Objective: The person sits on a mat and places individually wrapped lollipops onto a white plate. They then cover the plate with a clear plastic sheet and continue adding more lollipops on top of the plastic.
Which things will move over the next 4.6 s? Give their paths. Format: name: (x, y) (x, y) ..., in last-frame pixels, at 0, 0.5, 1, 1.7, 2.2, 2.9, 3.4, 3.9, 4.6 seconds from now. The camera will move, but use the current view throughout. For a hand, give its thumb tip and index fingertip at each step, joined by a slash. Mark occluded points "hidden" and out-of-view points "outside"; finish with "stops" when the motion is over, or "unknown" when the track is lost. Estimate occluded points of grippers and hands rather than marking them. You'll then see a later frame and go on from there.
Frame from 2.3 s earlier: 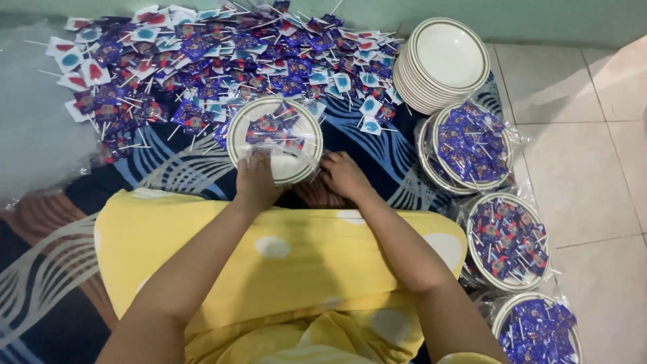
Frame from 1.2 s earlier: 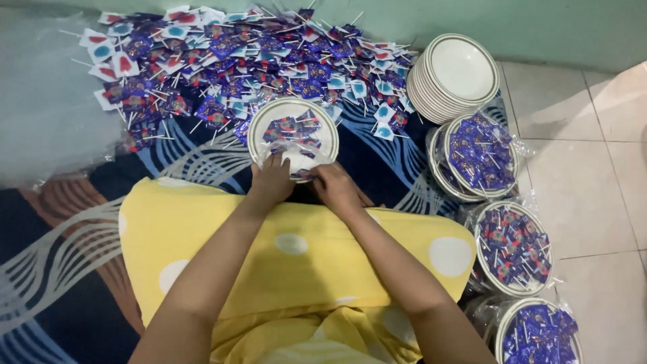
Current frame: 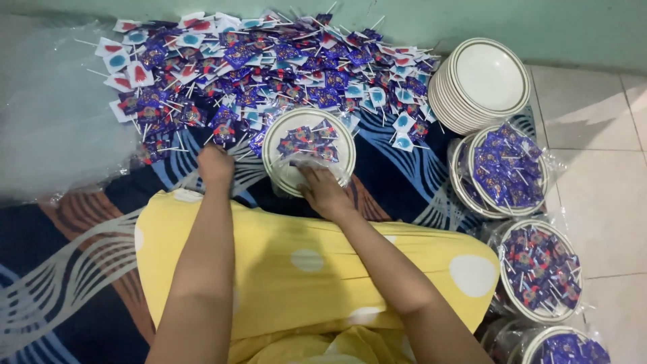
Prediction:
purple and red wrapped lollipop: (222, 133) (300, 185) (307, 166) hidden hidden hidden hidden hidden hidden
purple lollipop with blue candy: (403, 142) (403, 142) (410, 142) (371, 152) (322, 174) (298, 169) (297, 168) (295, 162) hidden
purple lollipop with blue candy: hidden hidden hidden (251, 117) (251, 117) (251, 117) (248, 115) (230, 116) (303, 168)
left hand: (221, 156)/(222, 155) (299, 188)/(300, 189) (291, 173)/(300, 163) (317, 198)/(315, 173) (251, 157)/(253, 153) (251, 158)/(247, 152) (250, 125)/(240, 119) (229, 129)/(220, 119) (310, 185)/(311, 189)
right hand: (298, 186)/(299, 165) (426, 137)/(417, 138) (403, 158)/(404, 139) (368, 157)/(376, 136) (323, 190)/(317, 181) (302, 190)/(295, 179) (308, 182)/(299, 173) (318, 173)/(313, 174) (379, 148)/(388, 125)

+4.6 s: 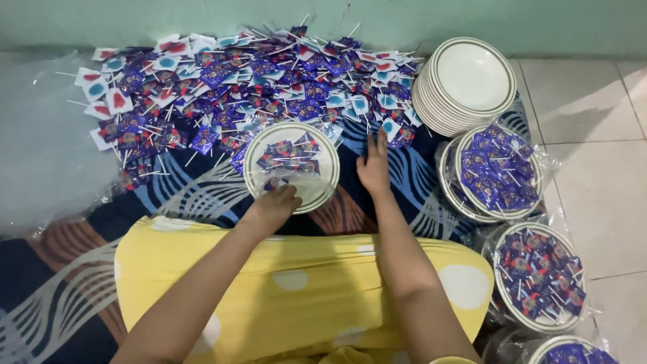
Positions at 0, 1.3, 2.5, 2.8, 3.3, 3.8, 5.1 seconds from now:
white-backed blue lollipop: (389, 127) (301, 184) (286, 195) (278, 187) (281, 191) (280, 190) hidden
purple wrapped lollipop: hidden hidden hidden hidden (186, 183) (198, 186) (285, 184)
left hand: (291, 202)/(293, 206) (261, 188)/(258, 185) (179, 185)/(165, 177) (193, 185)/(180, 179) (191, 185)/(187, 181) (196, 186)/(195, 175) (306, 210)/(302, 194)
right hand: (362, 157)/(369, 134) (307, 201)/(299, 194) (297, 197)/(288, 183) (293, 207)/(284, 194) (292, 196)/(284, 189) (284, 209)/(280, 196) (337, 164)/(335, 169)

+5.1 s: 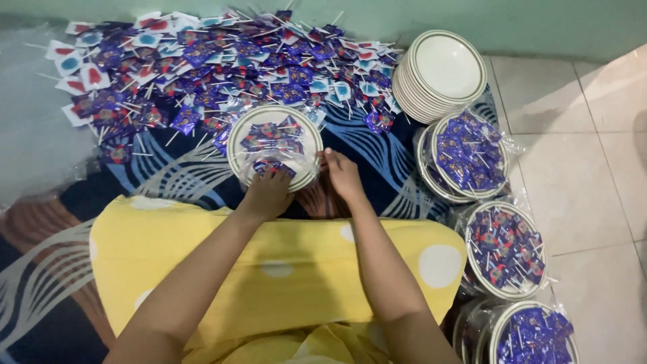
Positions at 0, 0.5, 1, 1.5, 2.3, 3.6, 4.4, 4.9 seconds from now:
purple wrapped lollipop: (271, 169) (270, 164) (283, 164) hidden hidden hidden hidden hidden
purple and red wrapped lollipop: hidden hidden hidden hidden hidden (340, 134) (278, 175) (279, 173)
left hand: (292, 195)/(288, 179) (299, 188)/(295, 170) (281, 171)/(288, 170) (239, 151)/(245, 144) (261, 176)/(260, 172) (137, 159)/(135, 147) (201, 172)/(199, 165) (202, 172)/(203, 164)
right hand: (323, 146)/(321, 153) (333, 131)/(339, 114) (350, 136)/(349, 135) (315, 166)/(317, 153) (271, 184)/(283, 173) (338, 143)/(345, 145) (279, 184)/(278, 168) (268, 194)/(263, 180)

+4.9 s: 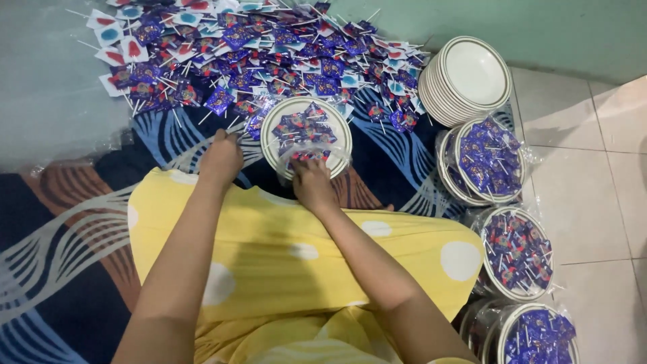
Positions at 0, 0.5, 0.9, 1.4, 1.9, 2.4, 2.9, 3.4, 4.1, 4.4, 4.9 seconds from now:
purple and red wrapped lollipop: hidden (263, 149) (306, 164) hidden hidden hidden hidden hidden hidden hidden hidden
purple lollipop with blue candy: hidden hidden hidden hidden hidden hidden (345, 110) (355, 126) (364, 141) (328, 165) (299, 163)
purple wrapped lollipop: (218, 100) (218, 100) (218, 100) (218, 100) (218, 100) (218, 100) (218, 100) (218, 100) (207, 108) (202, 112) (193, 118)
left hand: (235, 149)/(235, 141) (263, 156)/(262, 145) (300, 180)/(303, 169) (279, 152)/(277, 143) (250, 136)/(249, 132) (252, 133)/(250, 131) (250, 145)/(244, 136) (237, 138)/(220, 123) (229, 112)/(224, 94) (222, 114)/(213, 105) (225, 123)/(218, 123)
right hand: (294, 176)/(290, 163) (312, 160)/(312, 154) (300, 171)/(297, 165) (326, 159)/(319, 155) (327, 167)/(321, 159) (358, 115)/(347, 107) (341, 119)/(351, 106) (365, 138)/(366, 124) (360, 148)/(364, 129) (330, 170)/(324, 166) (303, 168)/(303, 159)

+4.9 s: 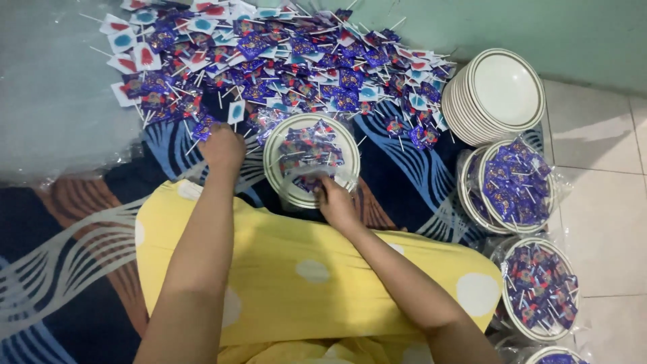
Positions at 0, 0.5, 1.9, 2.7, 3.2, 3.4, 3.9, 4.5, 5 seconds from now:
purple and red wrapped lollipop: hidden hidden (259, 99) (328, 184) (320, 183) (321, 182) hidden hidden hidden
left hand: (236, 136)/(228, 134) (291, 184)/(287, 184) (272, 118)/(274, 106) (330, 200)/(338, 188) (326, 219)/(317, 186) (330, 211)/(317, 177) (314, 183)/(316, 183) (313, 188)/(320, 181) (327, 205)/(318, 175)
right hand: (314, 189)/(314, 180) (334, 196)/(341, 166) (322, 188)/(322, 180) (383, 176)/(376, 173) (374, 176)/(365, 175) (371, 175)/(363, 175) (371, 171)/(362, 169) (361, 176)/(354, 174) (378, 141)/(378, 129)

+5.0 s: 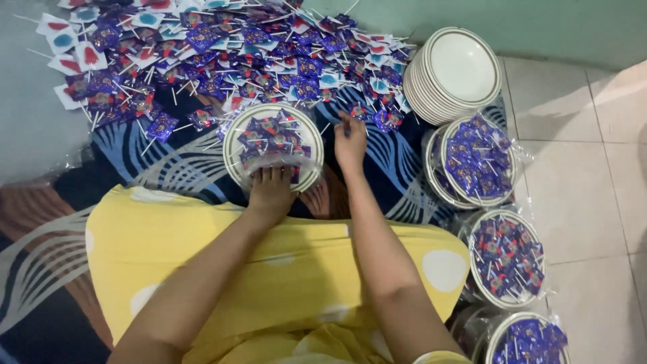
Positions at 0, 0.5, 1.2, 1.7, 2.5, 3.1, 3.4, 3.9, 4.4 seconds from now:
purple and red wrapped lollipop: hidden (330, 83) (340, 149) (300, 171) (288, 176) (288, 176) (288, 176) hidden hidden
purple wrapped lollipop: hidden hidden hidden hidden (288, 88) (298, 83) (311, 110) (275, 173) (277, 171)
left hand: (296, 195)/(285, 166) (296, 190)/(286, 169) (278, 173)/(277, 171) (247, 156)/(245, 165) (298, 104)/(298, 96) (309, 98)/(313, 90) (327, 118)/(309, 91) (277, 176)/(269, 180) (305, 201)/(288, 175)
right hand: (340, 127)/(340, 115) (326, 91)/(325, 75) (342, 148)/(344, 134) (302, 190)/(298, 173) (362, 137)/(350, 140) (361, 133)/(347, 134) (364, 132)/(350, 134) (362, 136)/(351, 139) (358, 134)/(351, 132)

